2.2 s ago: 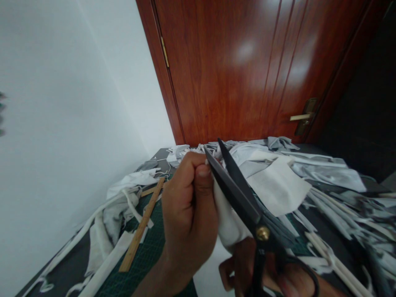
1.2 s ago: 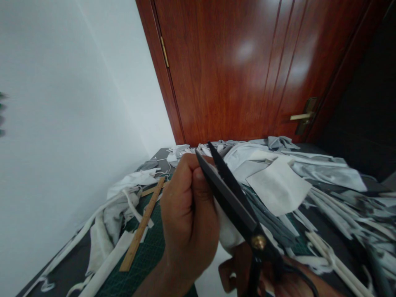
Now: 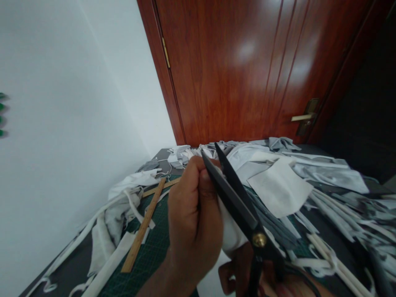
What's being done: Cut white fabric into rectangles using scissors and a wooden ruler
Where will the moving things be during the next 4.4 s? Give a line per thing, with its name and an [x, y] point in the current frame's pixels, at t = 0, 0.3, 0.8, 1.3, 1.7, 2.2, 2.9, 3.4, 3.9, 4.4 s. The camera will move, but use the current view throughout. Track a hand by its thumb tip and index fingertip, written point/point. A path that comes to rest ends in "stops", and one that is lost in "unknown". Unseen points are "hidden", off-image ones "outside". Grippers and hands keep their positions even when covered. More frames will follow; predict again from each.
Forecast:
black tailor scissors: [257, 234] [264, 221] [278, 199] [261, 157] [249, 130] [245, 134] [254, 131] [265, 128] [272, 127] [284, 124]
large white fabric piece: [228, 243] [227, 237] [219, 228] [210, 216] [206, 210] [199, 194] [203, 205] [205, 216] [204, 222] [206, 226]
left hand: [208, 167]/[223, 188] [206, 166]/[220, 195] [204, 156]/[218, 178] [194, 149]/[202, 163] [204, 151]/[205, 161] [189, 139]/[193, 160] [203, 148]/[206, 165] [211, 153]/[210, 151] [199, 148]/[201, 148] [192, 144]/[202, 172]

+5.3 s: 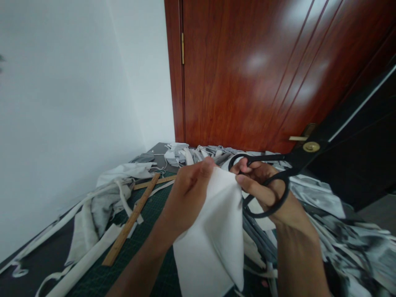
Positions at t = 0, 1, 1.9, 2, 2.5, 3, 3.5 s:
black tailor scissors: [306, 152] [231, 161] [227, 166] stops
large white fabric piece: [212, 233] [205, 228] [199, 230] [199, 231] [201, 230] stops
left hand: [216, 159]/[210, 186] [208, 161]/[204, 177] [195, 161]/[192, 178] [194, 161]/[192, 181] [193, 162]/[190, 182] [195, 161]/[186, 181] [194, 156]/[196, 168]
right hand: [234, 176]/[239, 174] [231, 182]/[241, 173] [239, 169]/[247, 168] [238, 169]/[246, 168] [239, 167]/[247, 169] [242, 166]/[249, 169] [238, 168]/[247, 167]

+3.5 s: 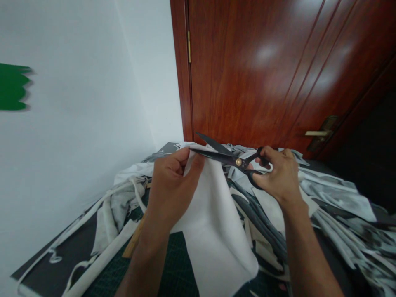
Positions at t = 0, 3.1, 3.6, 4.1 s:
left hand: [205, 154]/[207, 165] [211, 157]/[205, 176] [210, 155]/[201, 177] [211, 157]/[202, 178]
right hand: [250, 166]/[259, 164] [256, 162]/[265, 165] stops

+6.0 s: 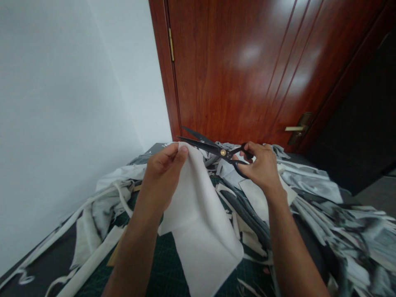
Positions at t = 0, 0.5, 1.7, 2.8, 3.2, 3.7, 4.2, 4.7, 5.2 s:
black tailor scissors: hidden hidden hidden hidden hidden hidden hidden [241, 168] [236, 178]
right hand: [235, 157]/[243, 158] [239, 158]/[247, 158] [237, 157]/[245, 158] [236, 160]/[244, 159] [237, 159]/[244, 159] [238, 159]/[245, 159] [239, 156]/[246, 157] [243, 173]/[250, 173] unknown

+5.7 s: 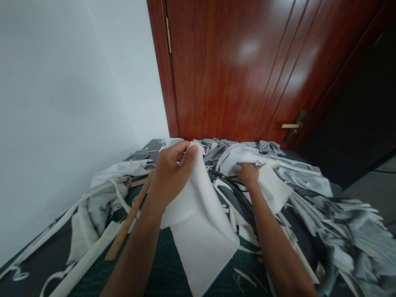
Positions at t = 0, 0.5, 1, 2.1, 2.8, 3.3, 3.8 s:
large white fabric piece: [198, 214] [196, 215] [200, 214] [206, 221] [175, 170] [184, 242] hidden
bunch of white and pale grey fabric pieces: [259, 173] [267, 157] hidden [278, 191] stops
left hand: [195, 148]/[195, 160] [193, 147]/[192, 159] [196, 148]/[194, 159] [207, 150]/[207, 159] unknown
right hand: [236, 170]/[241, 167] [273, 151]/[274, 154] unknown

